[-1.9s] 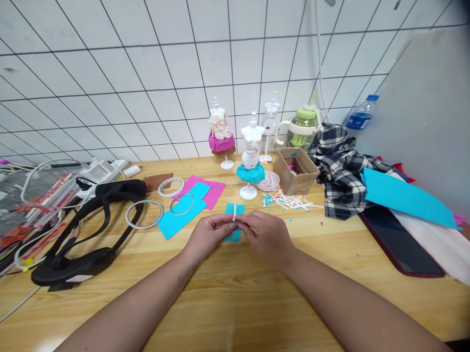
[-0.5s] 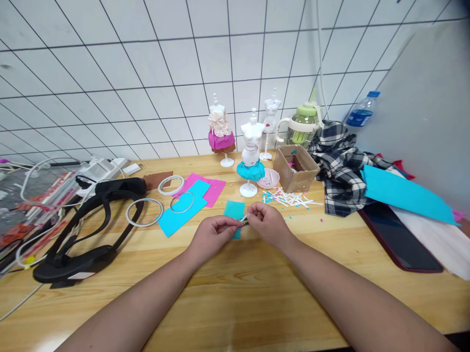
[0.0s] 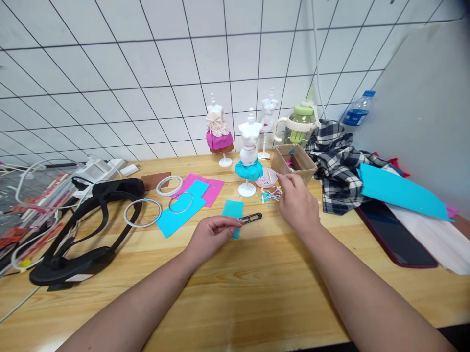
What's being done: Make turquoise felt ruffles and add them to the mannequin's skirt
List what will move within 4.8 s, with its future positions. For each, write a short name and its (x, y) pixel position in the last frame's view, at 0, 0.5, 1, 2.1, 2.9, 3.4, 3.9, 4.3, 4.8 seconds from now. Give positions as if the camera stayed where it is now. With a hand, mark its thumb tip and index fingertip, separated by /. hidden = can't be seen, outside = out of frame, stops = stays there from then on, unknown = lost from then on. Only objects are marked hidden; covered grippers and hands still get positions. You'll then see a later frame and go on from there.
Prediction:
black thread snips: (250, 218) (250, 224) (242, 223) (239, 223) (243, 221) (249, 218) (246, 220) (243, 221) (240, 222)
left hand: (238, 229)/(242, 228) (234, 232)/(243, 230) (236, 230)/(240, 230) (239, 230)/(237, 235) (239, 234)/(238, 239) (243, 236)/(236, 234) (266, 237)/(263, 228) (264, 236)/(263, 232) (225, 232)/(230, 222)
right hand: (283, 192)/(276, 177) (240, 227)/(238, 225) (241, 219)/(244, 222) (240, 217)/(242, 217) (245, 227)/(242, 228) (269, 209)/(268, 211) (273, 210)/(274, 212) (278, 206)/(276, 206) (250, 224)/(246, 221)

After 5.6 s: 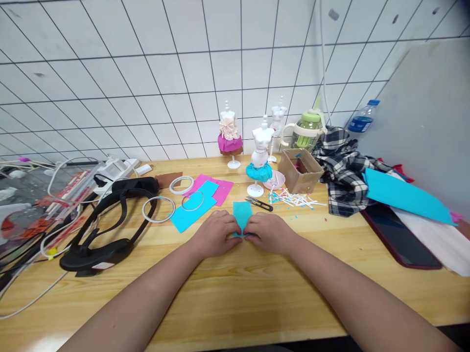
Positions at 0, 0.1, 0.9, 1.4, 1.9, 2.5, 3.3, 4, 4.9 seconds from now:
right hand: (247, 238)/(247, 237) (247, 237)/(248, 236) (249, 230)/(248, 233) stops

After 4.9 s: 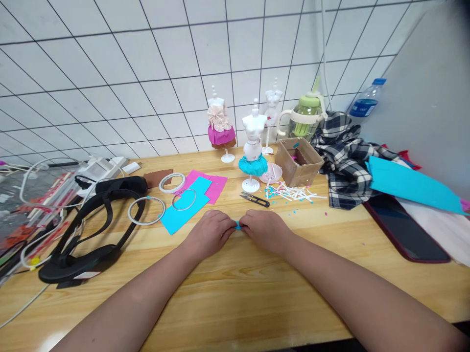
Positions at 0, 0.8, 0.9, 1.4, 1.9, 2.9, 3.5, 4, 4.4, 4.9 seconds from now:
small turquoise felt piece: (238, 225) (238, 227) (238, 227) (238, 220) (238, 212) (235, 226) (236, 241) (227, 225) (225, 226) (228, 222)
left hand: (235, 229)/(239, 228) (234, 228)/(232, 230) (234, 227)/(231, 228) (237, 230)/(235, 229) (239, 221)/(237, 211) (233, 219)/(235, 218) (240, 227)/(241, 227) (236, 222)/(237, 219) (235, 223)/(236, 221) (234, 221)/(236, 215)
right hand: (244, 226)/(245, 230) (245, 225)/(244, 229) (245, 225)/(245, 229) (240, 230)/(241, 231) (243, 215)/(241, 214) (239, 220)/(238, 213) (240, 224)/(240, 224) (240, 218)/(242, 220) (239, 224)/(238, 221) (243, 218)/(242, 219)

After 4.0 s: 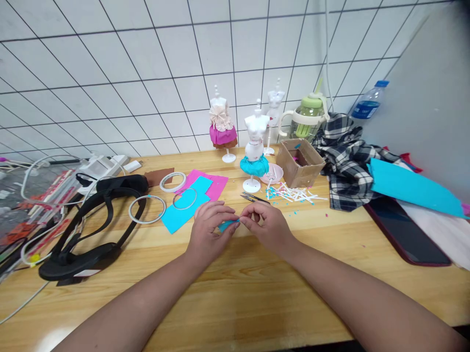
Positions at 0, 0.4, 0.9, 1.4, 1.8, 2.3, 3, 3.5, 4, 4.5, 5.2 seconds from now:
small turquoise felt piece: (228, 225) (226, 226) (228, 222) (230, 219) (230, 217) (231, 215) (234, 223) (232, 220) (236, 222) (231, 218) (236, 212)
left hand: (237, 222)/(237, 219) (236, 223)/(236, 221) (234, 221)/(236, 215) (237, 223)/(241, 217) (231, 219)/(238, 220) (235, 215)/(236, 216) (244, 221)/(246, 223) (240, 217)/(242, 218) (240, 214)/(241, 216) (241, 215)/(242, 215) (238, 210)/(238, 209)
right hand: (241, 218)/(242, 220) (239, 224)/(238, 221) (244, 218)/(242, 219) (242, 220)/(241, 221) (240, 220)/(239, 222) (267, 205)/(266, 201) (274, 210)/(273, 209) (274, 205)/(270, 207) (242, 216)/(241, 218) (241, 215)/(243, 218) (241, 214)/(244, 211)

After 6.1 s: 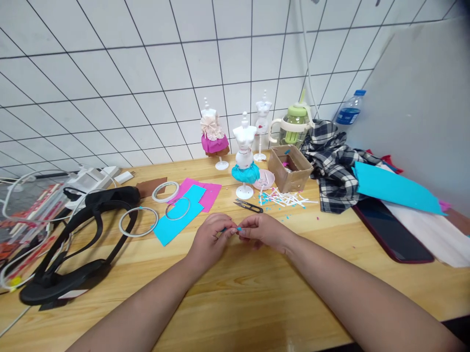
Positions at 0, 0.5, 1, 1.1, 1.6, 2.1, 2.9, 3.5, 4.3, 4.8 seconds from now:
small turquoise felt piece: (235, 230) (242, 237) (225, 241) (225, 240) (227, 238) (230, 235) (230, 230) (233, 230) (241, 221) (241, 226)
left hand: (234, 227)/(236, 230) (236, 240)/(240, 240) (236, 229)/(235, 234) (236, 226)/(235, 232) (235, 224)/(236, 226) (235, 228)/(239, 226) (238, 227)/(236, 225) (231, 219)/(239, 212) (235, 225)/(236, 221) (239, 230)/(236, 229)
right hand: (236, 232)/(239, 234) (244, 230)/(244, 235) (241, 229)/(242, 234) (240, 228)/(240, 232) (233, 228)/(230, 217) (235, 228)/(238, 225) (239, 221)/(238, 223) (238, 230)/(236, 226) (246, 215)/(246, 216) (243, 215)/(245, 220)

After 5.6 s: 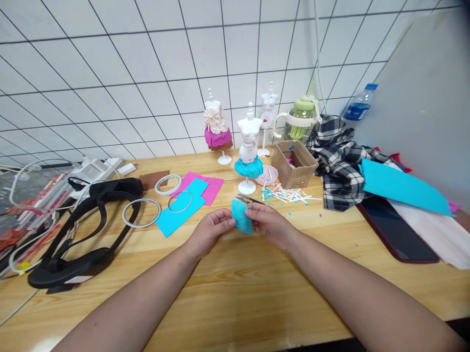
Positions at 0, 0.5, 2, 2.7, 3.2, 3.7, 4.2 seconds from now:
small turquoise felt piece: (242, 216) (234, 212) (236, 231) (238, 230) (237, 230) (241, 222) (244, 226)
left hand: (236, 221)/(236, 219) (229, 214)/(236, 210) (232, 223)/(235, 208) (233, 223)/(235, 203) (244, 240)/(239, 207) (236, 226)/(230, 200) (176, 212)/(178, 210)
right hand: (244, 210)/(242, 213) (237, 234)/(233, 212) (239, 225)/(236, 216) (239, 219)/(241, 220) (237, 218)/(242, 222) (242, 215)/(246, 217) (251, 211)/(247, 195)

